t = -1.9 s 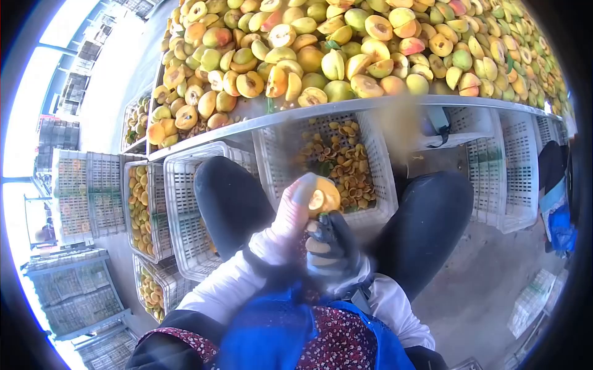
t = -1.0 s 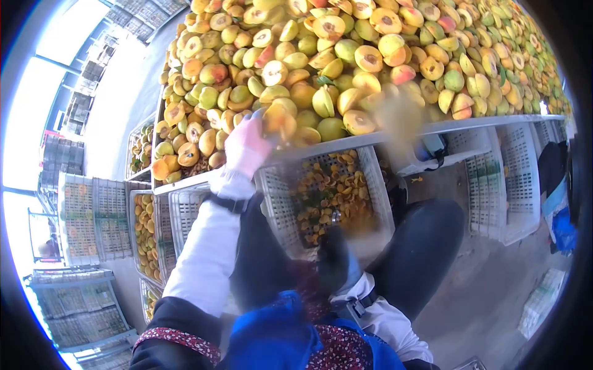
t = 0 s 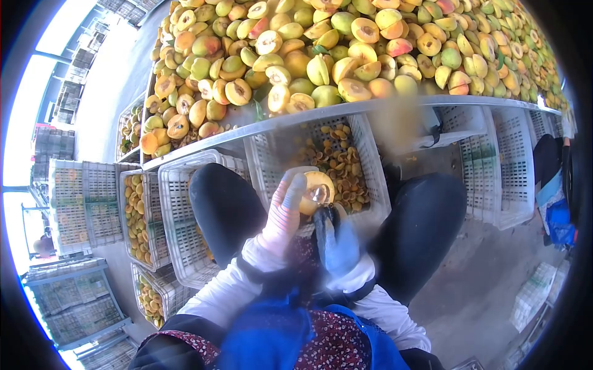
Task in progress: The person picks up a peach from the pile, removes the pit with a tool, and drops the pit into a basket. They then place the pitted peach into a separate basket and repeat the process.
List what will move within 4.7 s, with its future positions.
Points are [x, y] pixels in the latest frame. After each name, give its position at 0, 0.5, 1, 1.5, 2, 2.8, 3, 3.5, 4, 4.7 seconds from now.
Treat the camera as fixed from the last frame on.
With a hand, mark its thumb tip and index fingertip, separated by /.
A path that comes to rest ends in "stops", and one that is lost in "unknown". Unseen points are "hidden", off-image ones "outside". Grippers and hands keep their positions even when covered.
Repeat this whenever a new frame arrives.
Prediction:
metal pitting tool with dark handle: [322, 205] [322, 216] [319, 219] [317, 225] [324, 222] [338, 198] [338, 195] [345, 197] [353, 194] [353, 191]
yellow-orange peach half: [315, 191] [319, 196] [316, 198] [319, 201] [300, 197] [299, 199] [312, 206] [322, 209] [323, 201] [324, 204]
left hand: [303, 176]/[313, 171] [314, 185]/[320, 182] [322, 189]/[322, 183] [313, 183]/[323, 187] [285, 175]/[309, 182] [300, 204]/[294, 181] [302, 212]/[305, 184] [292, 203]/[298, 187] [311, 204]/[301, 199] [285, 203]/[279, 200]
right hand: [315, 226]/[322, 210] [313, 227]/[316, 220] [323, 218]/[310, 238] [325, 217]/[319, 242] [335, 215]/[316, 236] [314, 209]/[318, 206] [314, 210]/[317, 205] [330, 208]/[321, 208] [329, 207]/[325, 205] [327, 207]/[328, 206]

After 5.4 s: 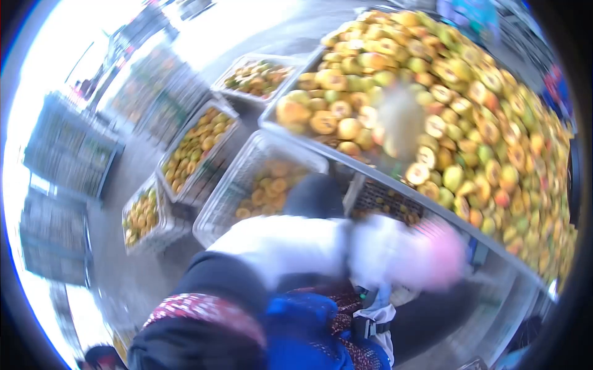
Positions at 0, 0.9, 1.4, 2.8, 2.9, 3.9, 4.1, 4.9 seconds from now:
metal pitting tool with dark handle: hidden [398, 254] [397, 248] [397, 242] [393, 248] [384, 269] [384, 272] [377, 278]
orange peach half: hidden [352, 133] [398, 232] hidden hidden hidden hidden hidden
yellow peach half: [370, 140] [370, 140] [370, 140] [398, 220] [402, 234] [396, 258] [390, 260] [382, 261]
left hand: [426, 255]/[422, 246] [357, 138]/[349, 121] [414, 222]/[415, 218] [398, 216]/[401, 209] [402, 225]/[406, 227] [403, 243]/[399, 252] [399, 248]/[395, 254] [392, 259]/[386, 257]
right hand: [374, 263]/[370, 265] [394, 257]/[387, 261] [392, 261]/[397, 258] [394, 255]/[395, 251] [391, 258]/[392, 255] [379, 279]/[386, 272] [376, 287]/[382, 276] [386, 277]/[373, 287]

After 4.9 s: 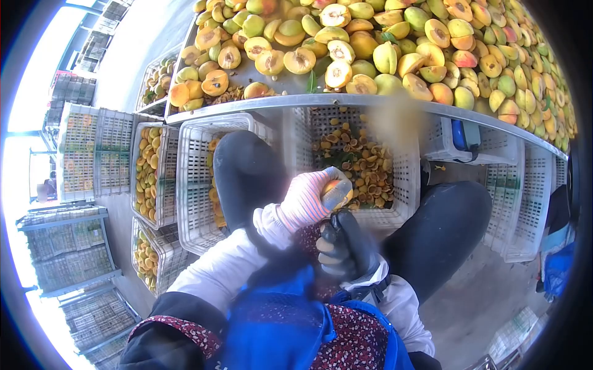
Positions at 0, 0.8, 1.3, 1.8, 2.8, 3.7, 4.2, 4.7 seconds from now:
metal pitting tool with dark handle: [334, 220] [335, 217] [361, 188] [364, 169] [355, 184] [359, 206] [367, 192] [360, 176]
yellow peach half: [337, 193] [339, 195] [192, 141] hidden hidden hidden hidden hidden
blushed yellow peach half: [257, 91] [257, 91] [257, 91] [281, 80] [349, 164] [360, 185] [227, 132] hidden
left hand: [346, 187]/[343, 187] [335, 171]/[348, 188] [200, 133]/[191, 126] [270, 77]/[266, 75] [351, 152]/[359, 151] [371, 176]/[373, 178] [231, 119]/[231, 118] [293, 68]/[289, 53]
right hand: [348, 213]/[331, 235] [349, 211]/[331, 235] [365, 194]/[345, 213] [360, 180]/[344, 193] [350, 200]/[361, 184] [365, 211]/[343, 228] [374, 199]/[361, 217] [364, 186]/[343, 198]

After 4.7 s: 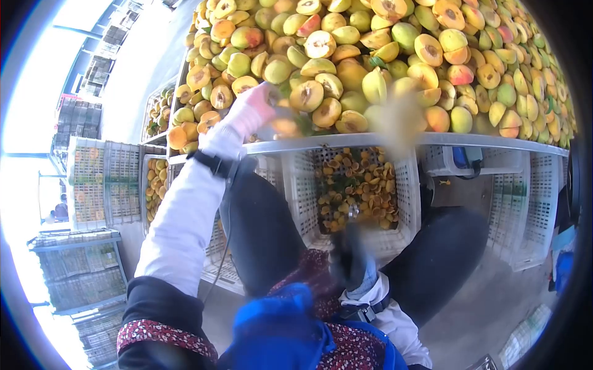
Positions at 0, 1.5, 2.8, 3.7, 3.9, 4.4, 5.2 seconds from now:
metal pitting tool with dark handle: [352, 218] [352, 229] [346, 243] [334, 260] [323, 261] [339, 242] [344, 229]
yellow peach half: [281, 120] [350, 221] [337, 234] [335, 243] [324, 246] [208, 198] hidden
pale yellow peach half: [307, 95] [307, 95] [307, 95] [307, 95] [307, 95] [307, 95] [339, 220]
left hand: [281, 109]/[276, 93] [343, 213]/[344, 196] [342, 219]/[345, 220] [333, 221]/[350, 227] [319, 218]/[339, 226] [217, 189]/[203, 181] [332, 206]/[347, 200]
right hand: [355, 229]/[337, 240] [346, 244]/[350, 238] [339, 260]/[347, 247] [345, 254]/[331, 279] [340, 255]/[323, 283] [350, 243]/[333, 264] [343, 244]/[350, 228]

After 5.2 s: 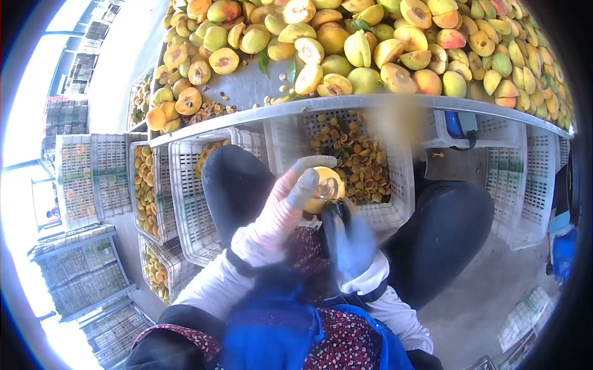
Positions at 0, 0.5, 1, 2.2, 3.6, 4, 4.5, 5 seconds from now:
metal pitting tool with dark handle: [330, 200] [327, 221] [328, 229] [330, 197] [328, 228] [330, 208] [331, 189] [329, 186]
pale yellow peach half: [323, 189] [324, 202] [329, 203] hidden hidden hidden hidden hidden
yellow peach half: [223, 61] [223, 61] [223, 61] [225, 58] [335, 200] [233, 189] hidden hidden
left hand: [313, 172]/[331, 168] [333, 189]/[339, 191] [341, 196]/[343, 186] [229, 63]/[214, 57] [343, 186]/[348, 183] [209, 170]/[230, 161] outside [258, 24]/[254, 7]
right hand: [330, 216]/[337, 199] [322, 243]/[328, 234] [340, 221]/[325, 249] [336, 206]/[319, 227] [339, 226]/[318, 246] [345, 215]/[326, 243] [333, 200]/[320, 214] [331, 201]/[320, 212]

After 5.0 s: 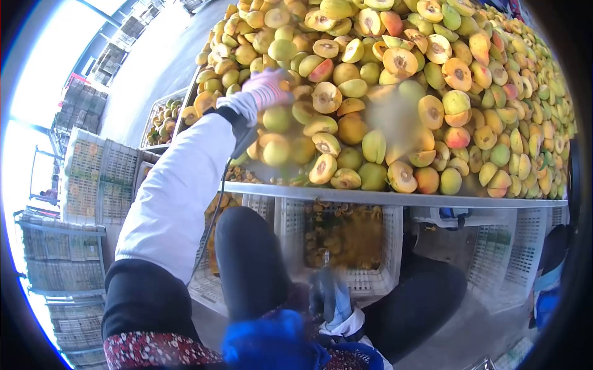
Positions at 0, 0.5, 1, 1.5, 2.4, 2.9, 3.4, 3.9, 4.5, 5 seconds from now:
metal pitting tool with dark handle: [326, 262] [331, 275] [323, 277] [323, 285] [325, 287] [318, 301] [312, 304] [338, 274] [343, 268] [329, 273]
deep orange peach half: hidden [310, 252] [314, 267] [319, 277] [324, 281] [323, 282] [329, 286] [193, 221] hidden hidden
yellow peach half: hidden hidden [275, 172] [275, 172] [275, 172] [275, 172] [275, 172] [275, 172] [279, 168] [328, 261]
left hand: [289, 99]/[287, 78] [301, 251]/[330, 233] [296, 247]/[320, 251] [315, 269]/[325, 258] [331, 267]/[337, 272] [332, 275]/[337, 275] [325, 265]/[334, 283] [198, 214]/[194, 205] [281, 175]/[270, 156] [320, 247]/[327, 241]
right hand: [326, 274]/[315, 281] [333, 288]/[312, 293] [322, 294]/[332, 278] [319, 299]/[318, 293] [319, 298]/[321, 288] [330, 294]/[314, 315] [334, 299]/[316, 319] [342, 281]/[322, 289] [342, 283]/[327, 285] [325, 289]/[331, 276]

